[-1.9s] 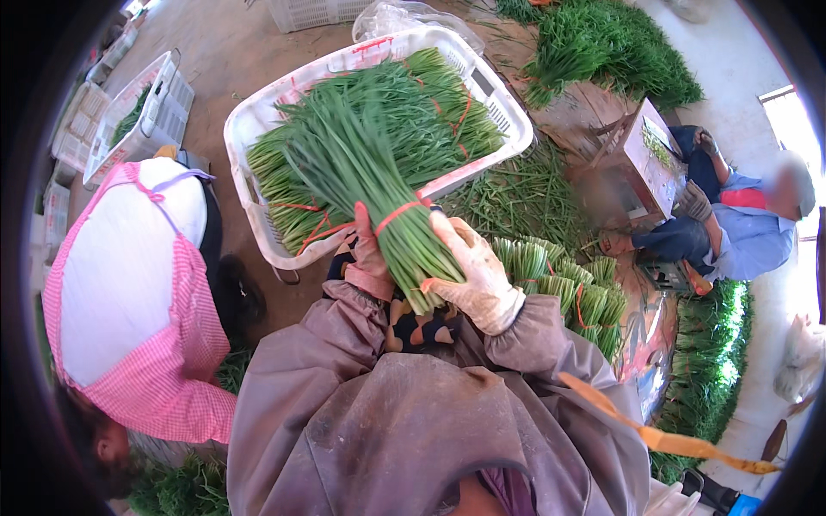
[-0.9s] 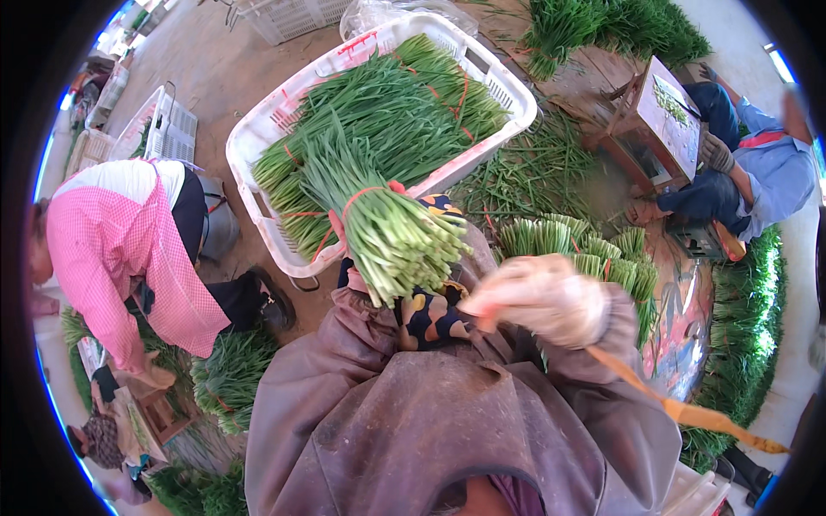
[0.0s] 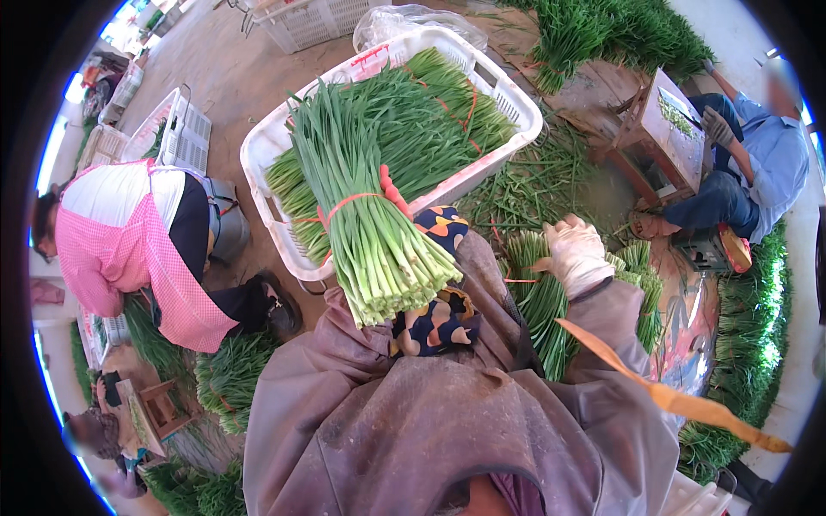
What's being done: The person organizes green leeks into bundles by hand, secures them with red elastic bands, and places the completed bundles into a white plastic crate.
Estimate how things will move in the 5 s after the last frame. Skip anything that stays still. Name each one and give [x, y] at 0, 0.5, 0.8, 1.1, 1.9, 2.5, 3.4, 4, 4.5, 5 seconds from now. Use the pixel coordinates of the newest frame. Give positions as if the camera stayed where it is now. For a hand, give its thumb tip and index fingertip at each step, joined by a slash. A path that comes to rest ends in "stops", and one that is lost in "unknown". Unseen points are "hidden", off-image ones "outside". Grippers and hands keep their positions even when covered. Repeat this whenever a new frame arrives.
bundle of green leeks with red tie: [357, 200] [360, 201] [364, 193] [359, 188] [319, 188] [318, 201] [317, 216] [332, 204] [388, 215] [407, 172]
left hand: [337, 199]/[378, 171] [324, 205]/[387, 172] [325, 200]/[388, 177] [323, 197]/[394, 180] [303, 218]/[354, 174] [297, 227]/[341, 183] [288, 216]/[325, 174] [318, 207]/[360, 170] [359, 245]/[426, 221] [415, 239]/[437, 200]
right hand: [522, 252]/[516, 227] [440, 281]/[419, 266] [466, 257]/[458, 228] [442, 261]/[437, 230] [425, 267]/[426, 246] [393, 265]/[389, 240] [435, 260]/[417, 205] [432, 280]/[425, 248] [462, 324]/[467, 319] [527, 264]/[525, 238]

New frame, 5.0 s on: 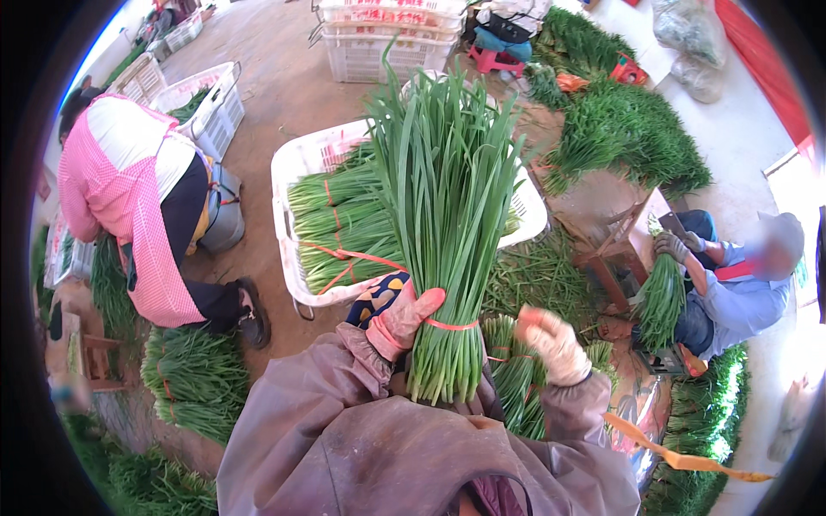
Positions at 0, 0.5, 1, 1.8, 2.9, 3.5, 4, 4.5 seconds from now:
bundle of green leeks with red tie: [448, 239] [455, 238] [477, 240] [501, 250] [530, 261] [485, 233] [496, 276] [487, 263]
left hand: [442, 295]/[461, 269] [451, 248]/[449, 217] [477, 256]/[470, 224] [505, 266]/[497, 236] [513, 275]/[516, 241] [474, 204]/[476, 193] [473, 279]/[511, 297] [486, 285]/[496, 261]
right hand: [518, 340]/[518, 320] [449, 287]/[470, 242] [508, 225]/[523, 200] [609, 195]/[621, 181] [580, 113]/[594, 102] [479, 295]/[470, 264] [523, 322]/[478, 322] [557, 256]/[561, 233]

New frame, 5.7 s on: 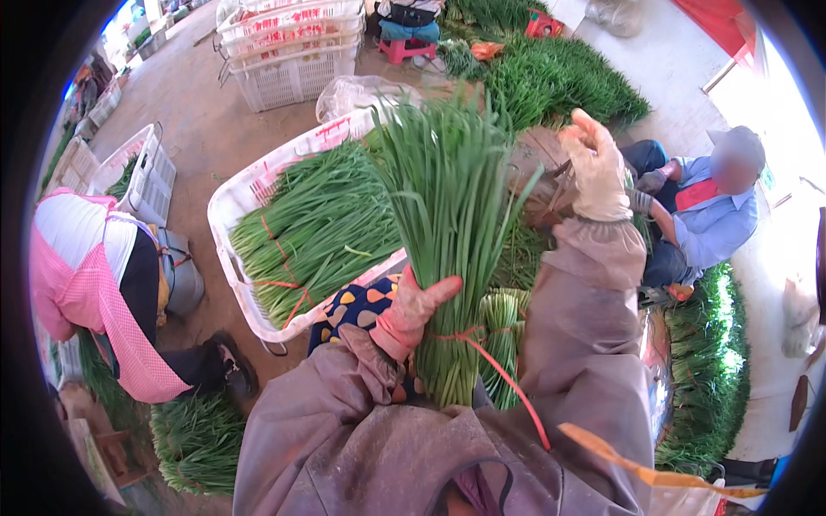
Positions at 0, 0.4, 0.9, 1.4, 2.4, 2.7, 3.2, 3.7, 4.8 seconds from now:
bundle of green leeks with red tie: [450, 255] [417, 270] [400, 279] [401, 274] stops
left hand: [458, 282]/[456, 250] [413, 248]/[416, 241] [395, 277]/[416, 272] [410, 289]/[408, 275] [420, 299]/[410, 279] [417, 299]/[411, 280] [411, 290]/[412, 274] [398, 301]/[421, 287] [397, 300]/[421, 295]
right hand: [565, 134]/[573, 114] [471, 286]/[455, 281] [462, 310]/[434, 301] [450, 331]/[464, 329] [435, 323]/[449, 325] [451, 352]/[460, 357] [507, 268]/[505, 261] [473, 291]/[468, 289] [435, 324]/[447, 321]

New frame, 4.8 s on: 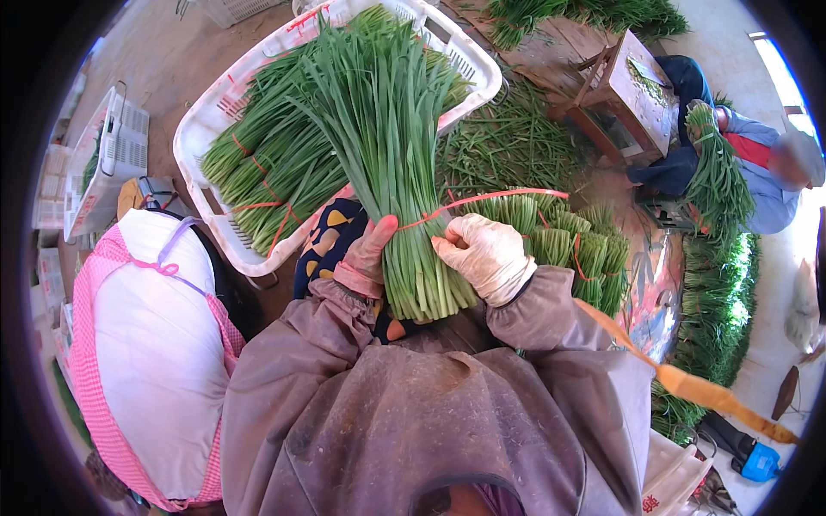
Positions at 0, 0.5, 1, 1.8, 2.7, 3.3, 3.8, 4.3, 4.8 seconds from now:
bundle of green leeks with red tie: [394, 181] [392, 183] [386, 181] [387, 181] [346, 170] [226, 198] [328, 160] [333, 174] [218, 215]
navy patterned cloth: [333, 243] [333, 243] [333, 243] [333, 243] [333, 243] [364, 285] [380, 286] [418, 274] [412, 253]
left hand: [386, 219]/[418, 206] [381, 213]/[423, 205] [376, 210]/[428, 201] [380, 214]/[419, 204] [299, 174]/[360, 140] [234, 200]/[247, 178] [341, 180]/[337, 165] [329, 188]/[361, 176] [191, 244]/[219, 185]
right hand: [435, 246]/[450, 240] [432, 293]/[438, 277] [511, 198]/[511, 181] [458, 252]/[465, 251] [485, 207]/[480, 182] [393, 203]/[394, 185] [361, 255]/[331, 248] [436, 205]/[428, 188] [461, 268]/[446, 219]

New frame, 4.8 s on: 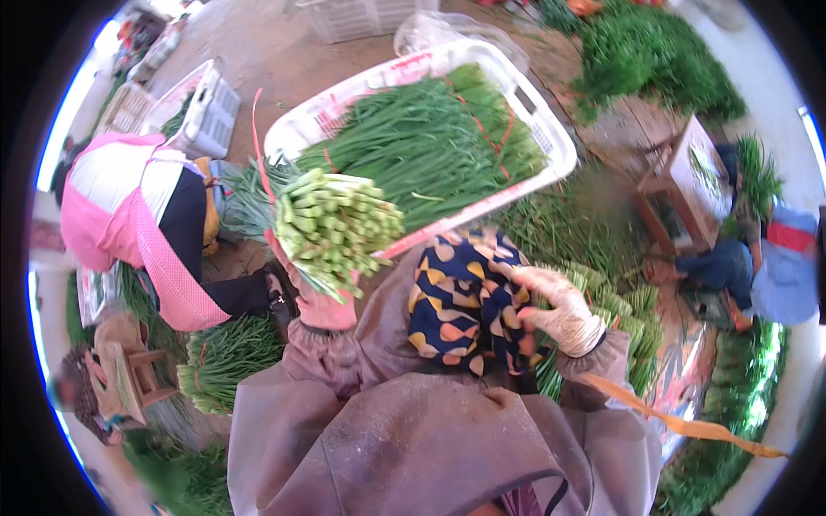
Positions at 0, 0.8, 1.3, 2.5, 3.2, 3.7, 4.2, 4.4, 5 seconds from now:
bundle of green leeks with red tie: [310, 217] [463, 230] [391, 133] [408, 189] stops
navy patterned cloth: [467, 303] [483, 285] stops
left hand: [276, 233]/[319, 191] [445, 260]/[462, 176] [389, 161]/[383, 104] [412, 209]/[401, 159] stops
right hand: [513, 326]/[511, 280] [442, 240]/[461, 181] [527, 168]/[539, 156] [554, 170]/[556, 172] [549, 187]/[550, 183] [563, 171]/[563, 173] [542, 186]/[535, 184] [540, 199]/[536, 200] [512, 130]/[520, 110]

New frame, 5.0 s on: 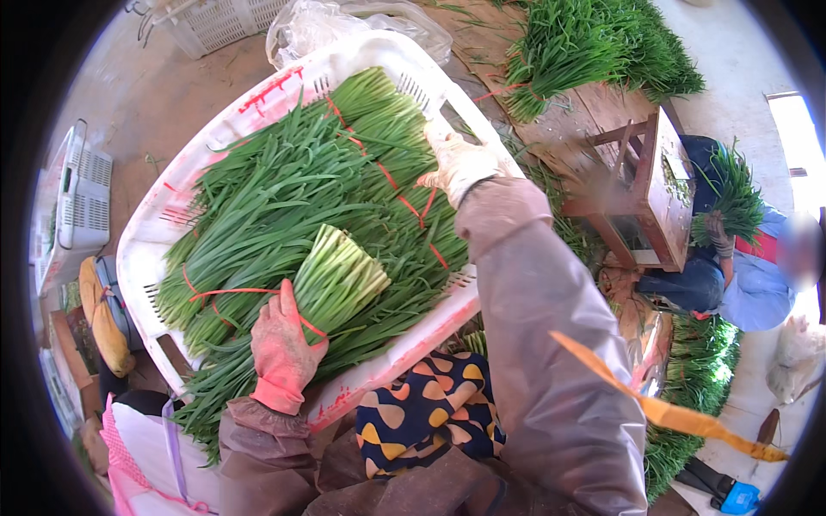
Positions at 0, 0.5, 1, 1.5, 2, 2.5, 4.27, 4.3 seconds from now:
bundle of green leeks with red tie: [303, 316] [307, 318] [303, 319] [404, 278] [432, 266] [412, 277] [425, 268] [426, 268]
left hand: [322, 344]/[283, 283] [322, 341]/[284, 283] [320, 341]/[282, 278] [415, 299]/[401, 218] [451, 283]/[435, 208] [449, 259]/[445, 230] [442, 270]/[434, 198] [442, 271]/[432, 195]
right hand: [432, 175]/[441, 137] [614, 160]/[628, 151] [469, 237]/[469, 232] [549, 327]/[552, 315] [494, 366]/[494, 356] [453, 297]/[416, 223] [483, 397]/[481, 383] [485, 395]/[483, 381]

